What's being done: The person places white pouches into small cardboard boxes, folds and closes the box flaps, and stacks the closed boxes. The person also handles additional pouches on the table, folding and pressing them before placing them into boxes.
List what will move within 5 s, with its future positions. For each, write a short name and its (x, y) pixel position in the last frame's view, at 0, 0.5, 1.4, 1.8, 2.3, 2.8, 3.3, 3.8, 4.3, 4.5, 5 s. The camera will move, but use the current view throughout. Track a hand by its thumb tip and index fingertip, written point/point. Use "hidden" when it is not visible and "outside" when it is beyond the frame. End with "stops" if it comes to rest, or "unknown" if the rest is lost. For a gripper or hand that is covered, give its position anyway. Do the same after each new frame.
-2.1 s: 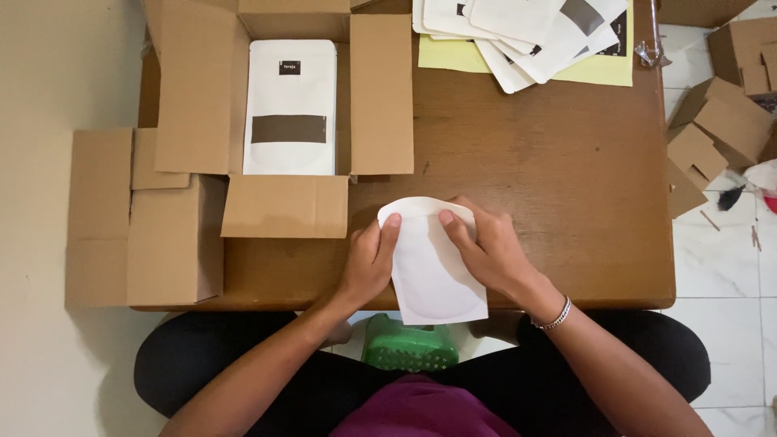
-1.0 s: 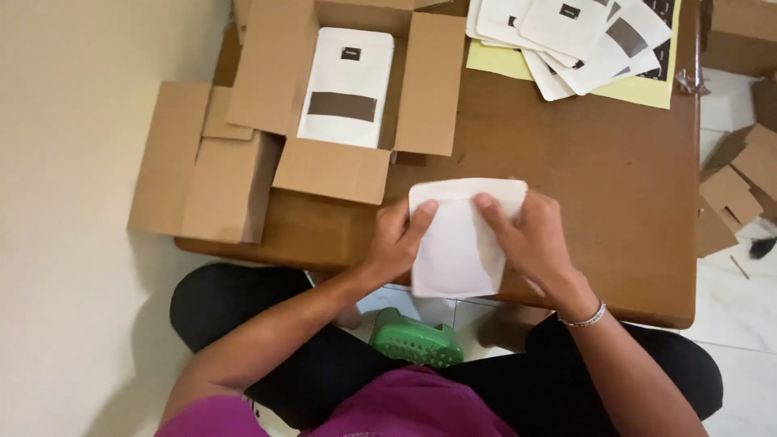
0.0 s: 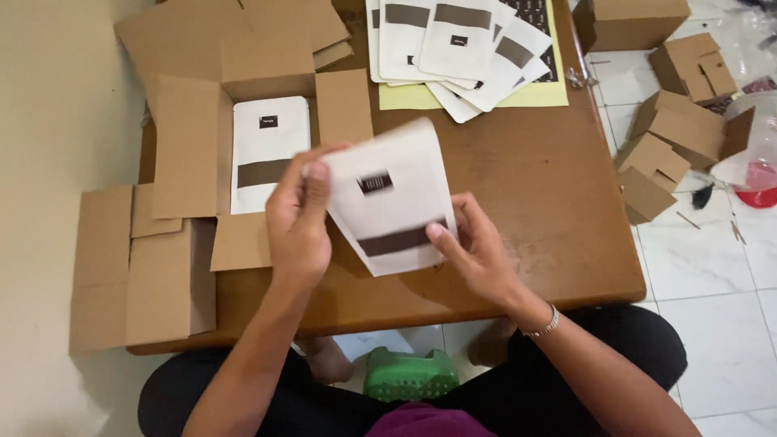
white pouch with black label and window: (388, 200) (438, 244) (411, 236) (393, 200) (421, 174) (404, 149) (399, 160) (427, 169) (234, 137) (251, 145) (271, 150)
left hand: (313, 173)/(346, 149) (394, 205)/(401, 203) (376, 186)/(381, 193) (328, 175)/(340, 185) (391, 208)/(396, 191) (406, 220)/(405, 204) (397, 216)/(391, 198) (405, 223)/(396, 195) (229, 155)/(184, 119) (241, 168)/(198, 132) (321, 187)/(316, 192)
right hand: (434, 230)/(431, 213) (486, 213)/(476, 231) (456, 217)/(456, 222) (423, 232)/(425, 237) (438, 211)/(441, 223) (429, 219)/(439, 230) (423, 233)/(428, 234) (470, 206)/(452, 211) (453, 205)/(430, 206) (457, 204)/(428, 206) (449, 210)/(421, 218)

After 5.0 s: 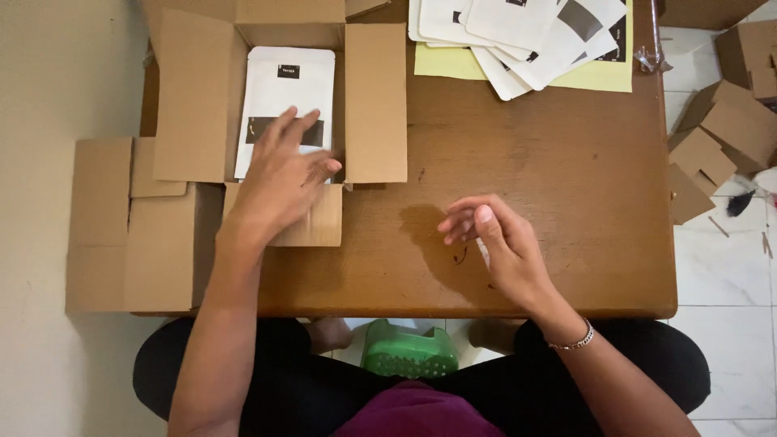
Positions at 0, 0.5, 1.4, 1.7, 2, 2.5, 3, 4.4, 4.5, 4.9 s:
white pouch with black label and window: (287, 114) (274, 99) (269, 76) (273, 81) (263, 69) (259, 70) (247, 80) (508, 73) stops
small cardboard box: (287, 117) (287, 117) (287, 117) (287, 117) (287, 117) (287, 117) (287, 117) (285, 119) (295, 140) (370, 218)
stack of white labeled pouches: (290, 114) (290, 114) (324, 103) (316, 103) (314, 112) (298, 108) (291, 109) (289, 115) (296, 135) (365, 210)
left hand: (341, 163)/(333, 165) (323, 147)/(306, 136) (300, 135)/(297, 122) (315, 153)/(304, 130) (286, 135)/(282, 115) (269, 114)/(282, 97) (265, 120)/(241, 95) (312, 258)/(319, 195) (344, 269)/(344, 216) (452, 287)/(464, 244)
right hand: (484, 208)/(449, 211) (479, 210)/(446, 214) (466, 218)/(440, 219) (466, 222)/(442, 221) (465, 223)/(441, 222) (465, 221)/(442, 221) (464, 223)/(441, 227) (479, 190)/(481, 153) (477, 191)/(467, 165) (505, 181)/(500, 148)

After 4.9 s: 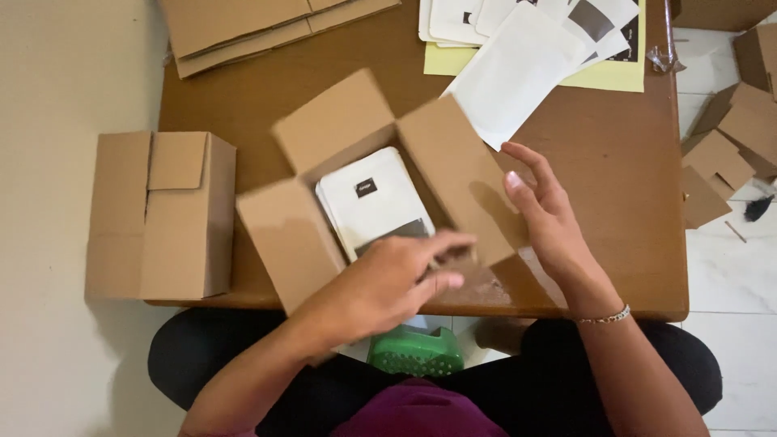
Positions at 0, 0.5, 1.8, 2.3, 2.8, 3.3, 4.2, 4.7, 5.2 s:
small cardboard box: (379, 212) (390, 219) (446, 225) (448, 209) (444, 201) (436, 184) (420, 183) (430, 186) (433, 186)
stack of white labeled pouches: (374, 204) (398, 223) (446, 225) (445, 213) (446, 205) (443, 177) (400, 170) (425, 174) (430, 174)
left hand: (458, 280)/(471, 239) (409, 190)/(406, 158) (336, 173)/(334, 119) (408, 339)/(438, 241) (419, 297)/(450, 269) (426, 214)/(436, 186) (305, 156)/(277, 125) (391, 231)/(403, 192) (397, 226)/(410, 163)
right hand: (513, 178)/(509, 145) (510, 253)/(470, 257) (562, 189)/(542, 178) (575, 180)/(575, 156) (591, 168)/(595, 131) (560, 180)/(571, 127) (474, 243)/(466, 187) (468, 225)/(469, 190) (473, 215)/(479, 180)

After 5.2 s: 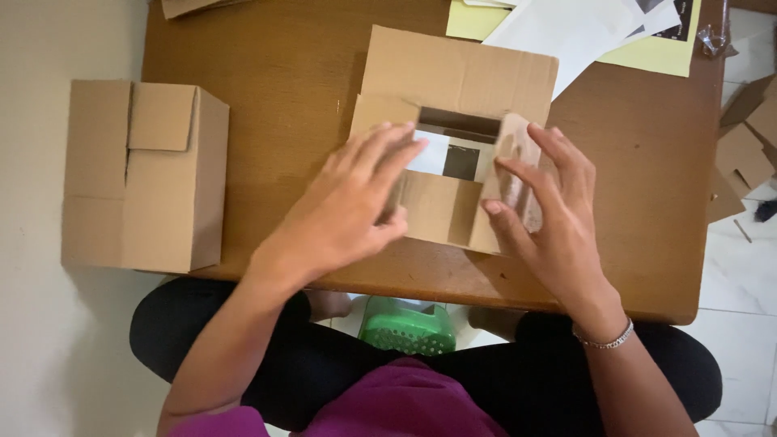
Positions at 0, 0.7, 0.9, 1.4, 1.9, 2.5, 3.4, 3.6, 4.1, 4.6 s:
small cardboard box: (447, 170) (447, 170) (444, 175) (440, 186) (441, 184) (448, 166) (459, 186) (461, 188) (463, 203) (407, 232)
stack of white labeled pouches: (447, 158) (458, 158) (453, 163) (456, 187) (456, 187) (467, 152) (462, 172) (464, 176) (461, 184) (422, 218)
left hand: (403, 210)/(423, 141) (459, 211)/(446, 157) (449, 192)/(438, 186) (358, 278)/(400, 251) (385, 255)/(418, 245) (407, 174)/(402, 126) (433, 228)/(411, 170) (370, 134)/(339, 89) (414, 164)/(390, 89) (381, 176)/(363, 89)
right hand: (488, 206)/(500, 167) (539, 202)/(515, 183) (576, 190)/(545, 184) (611, 177)/(567, 161) (601, 180)/(557, 163) (555, 186)/(549, 155) (487, 200)/(498, 176) (493, 195)/(504, 154) (504, 195)/(501, 169) (431, 252)/(430, 244)

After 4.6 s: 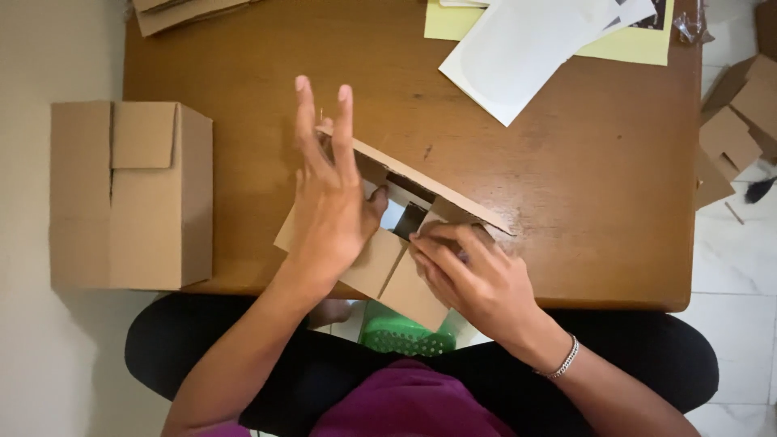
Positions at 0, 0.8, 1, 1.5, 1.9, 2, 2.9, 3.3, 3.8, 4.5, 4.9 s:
small cardboard box: (395, 233) (441, 278) (436, 271) (440, 272) (444, 265) (445, 263) (427, 229) (425, 232) (422, 233) (417, 236) (423, 231)
stack of white labeled pouches: (403, 218) (448, 287) (437, 275) (441, 261) (451, 255) (453, 251) (441, 218) hidden hidden hidden hidden
left hand: (367, 179)/(341, 93) (451, 238)/(470, 158) (467, 235)/(461, 147) (451, 186)/(453, 157) (449, 183)/(457, 153) (450, 183)/(457, 154) (424, 152)/(414, 98) (382, 139)/(414, 130) (396, 146)/(418, 133) (405, 161)/(419, 126) (421, 179)/(411, 118)
right hand: (419, 251)/(418, 244) (459, 236)/(468, 161) (474, 222)/(469, 159) (473, 216)/(465, 162) (524, 317)/(487, 214) (560, 386)/(512, 236) (483, 262)/(491, 187) (488, 266)/(448, 222) (450, 258)/(440, 232) (387, 235)/(416, 218) (438, 251)/(450, 193)

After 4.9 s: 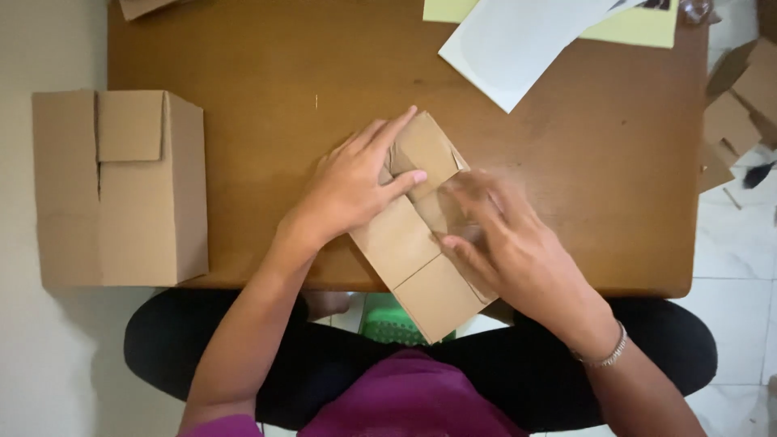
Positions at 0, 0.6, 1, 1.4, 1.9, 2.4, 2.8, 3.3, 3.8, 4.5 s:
small cardboard box: (425, 226) (430, 223) (422, 221) (417, 204) (399, 204) (418, 185) (427, 163) stops
left hand: (422, 173)/(411, 109) (393, 129)/(383, 93) (361, 172)/(346, 172) (265, 151)/(316, 79) (358, 204)/(344, 130) (363, 214)/(349, 111) (352, 141)/(329, 109) (354, 144)/(331, 111) (344, 139)/(342, 129) (324, 167)/(315, 130)
right hand: (442, 246)/(453, 187) (452, 229)/(480, 152) (473, 216)/(469, 157) (484, 280)/(522, 217) (448, 228)/(462, 161) (482, 189)/(522, 132) (505, 172)/(514, 136) (506, 168)/(543, 107) (508, 164)/(500, 132) (571, 148)/(530, 117)

